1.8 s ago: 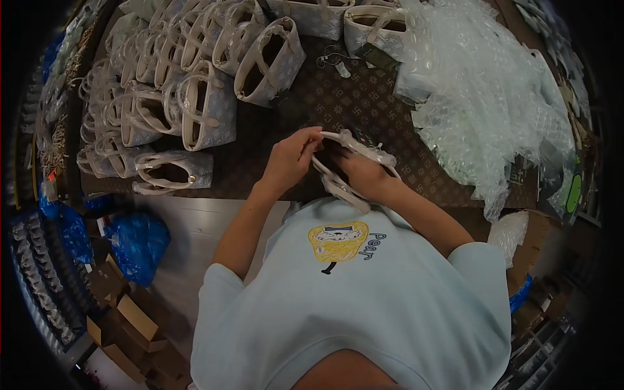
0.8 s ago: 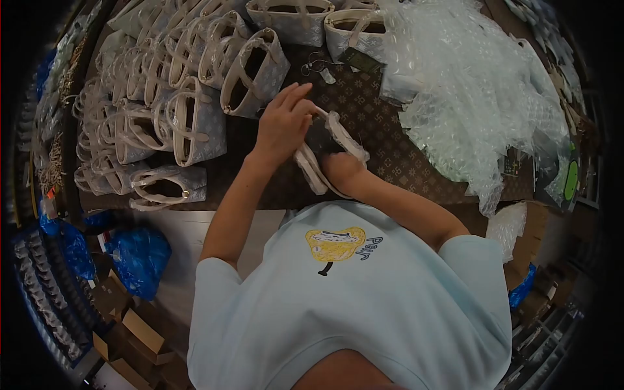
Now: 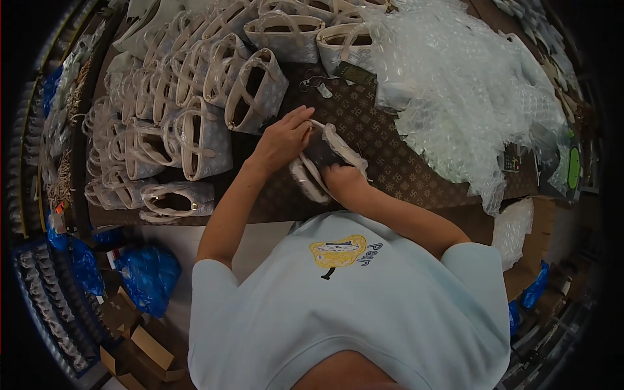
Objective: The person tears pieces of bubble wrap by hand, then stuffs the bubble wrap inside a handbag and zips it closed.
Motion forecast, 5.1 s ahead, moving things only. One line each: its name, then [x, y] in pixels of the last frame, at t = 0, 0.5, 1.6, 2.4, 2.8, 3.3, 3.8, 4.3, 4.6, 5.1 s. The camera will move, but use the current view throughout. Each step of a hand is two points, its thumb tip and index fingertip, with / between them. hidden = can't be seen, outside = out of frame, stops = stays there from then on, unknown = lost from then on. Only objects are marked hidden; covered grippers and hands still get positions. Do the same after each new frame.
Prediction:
pale patterned handbag with beige handles: [327, 161] [321, 143] [323, 174] [314, 179] [307, 170] [177, 274] [110, 219] [102, 207] stops
pale patterned handbag with beige handles: [346, 48] [346, 48] [346, 48] [346, 48] [346, 48] [346, 48] [346, 48] [346, 48] [341, 48] [342, 136]
left hand: [306, 131]/[308, 127] [297, 93]/[308, 95] [316, 112]/[327, 114] [308, 130]/[306, 118] [327, 194]/[293, 173] [176, 305]/[176, 295] [114, 225]/[116, 227] [110, 219]/[108, 220] [167, 255]/[169, 254] [321, 180]/[322, 164]
right hand: [330, 182]/[330, 176] [314, 170]/[312, 147] [327, 127]/[327, 121] [330, 221]/[328, 218] [353, 150]/[347, 143] [289, 152]/[281, 156] [260, 169]/[264, 168] [311, 128]/[325, 115] [345, 50]/[361, 44] [352, 153]/[353, 142]

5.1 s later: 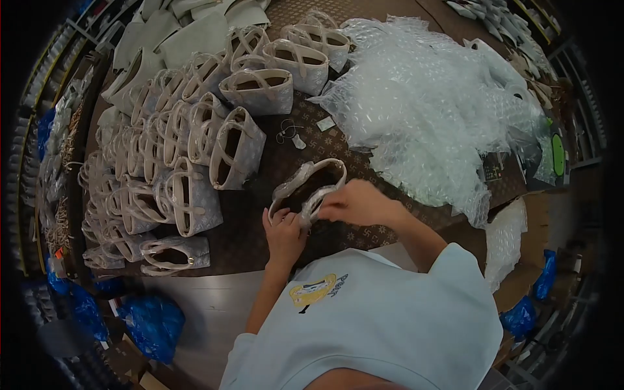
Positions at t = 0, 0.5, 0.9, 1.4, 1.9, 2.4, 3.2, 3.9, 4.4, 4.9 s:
pale patterned handbag with beige handles: [309, 193] [338, 198] [338, 198] [338, 198] [338, 198] hidden hidden [292, 220] [327, 222] [317, 216]
piece of clear bubble wrap: hidden [381, 101] [283, 173] [287, 196] [246, 145] [271, 202] [262, 209] [321, 132] [314, 202] [311, 215]
left hand: [303, 228]/[302, 213] [277, 240]/[275, 227] [256, 136]/[269, 128] [242, 220]/[252, 217] [173, 176]/[204, 151] [264, 224]/[266, 184] [251, 208]/[256, 187] [285, 250]/[275, 202] [317, 242]/[320, 221] [305, 225]/[292, 205]
right hand: [325, 202]/[326, 191] [355, 128]/[358, 101] [337, 246]/[293, 221] [328, 149]/[319, 132] [307, 188]/[281, 175] [310, 208]/[277, 142] [318, 224]/[302, 209] [368, 159]/[348, 80] [327, 201]/[303, 192] [316, 214]/[295, 204]

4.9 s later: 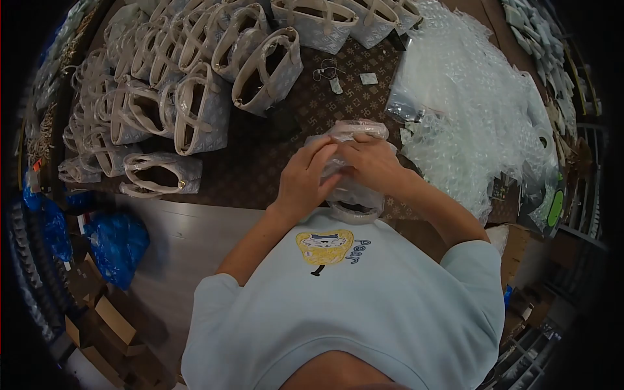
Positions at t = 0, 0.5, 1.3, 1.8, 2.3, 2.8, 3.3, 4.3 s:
pale patterned handbag with beige handles: [357, 171] [353, 159] [348, 155] [349, 159] [346, 158] [346, 158] [348, 157] [350, 161]
piece of clear bubble wrap: [347, 168] [346, 164] [341, 153] [338, 147] hidden hidden hidden hidden
left hand: [336, 176]/[335, 150] [335, 156]/[331, 142] [345, 156]/[341, 146] [342, 168]/[340, 157] [336, 167]/[333, 155] [340, 161]/[339, 150] [344, 157]/[344, 143] [308, 148]/[317, 139]
right hand: [348, 167]/[332, 149] [362, 162]/[351, 145] [363, 161]/[358, 155] [358, 161]/[351, 148] [355, 163]/[347, 150] [356, 161]/[349, 151] [365, 153]/[358, 142] [323, 157]/[321, 151]

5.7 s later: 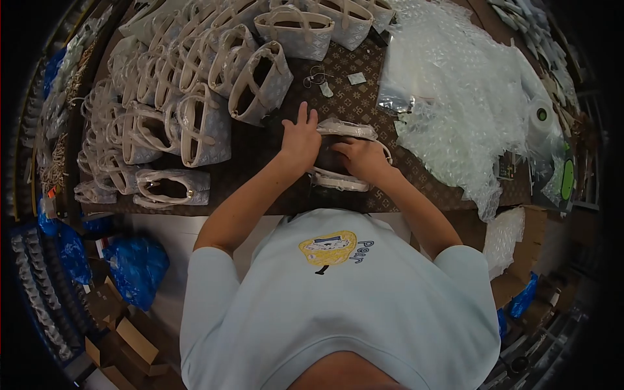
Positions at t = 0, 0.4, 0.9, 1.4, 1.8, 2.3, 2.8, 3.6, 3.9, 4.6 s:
pale patterned handbag with beige handles: [345, 156] [329, 164] [336, 168] [339, 166] [337, 166] [344, 174] [344, 170] [334, 158] [334, 159] [331, 164]
left hand: [305, 147]/[305, 138] [310, 119]/[318, 121] [321, 111]/[331, 116] [318, 109]/[331, 113] [316, 112]/[328, 115] [335, 133]/[338, 119] [328, 129]/[335, 109] [352, 214]/[340, 195] [351, 215]/[335, 189] [330, 123]/[323, 117]
right hand: [344, 159]/[336, 150] [334, 180]/[327, 162] [325, 131]/[330, 116] [329, 137]/[326, 129] [342, 170]/[339, 165] [351, 187]/[351, 184] [342, 150]/[344, 148] [339, 149]/[340, 148] [338, 151]/[338, 149] [341, 206]/[335, 202]

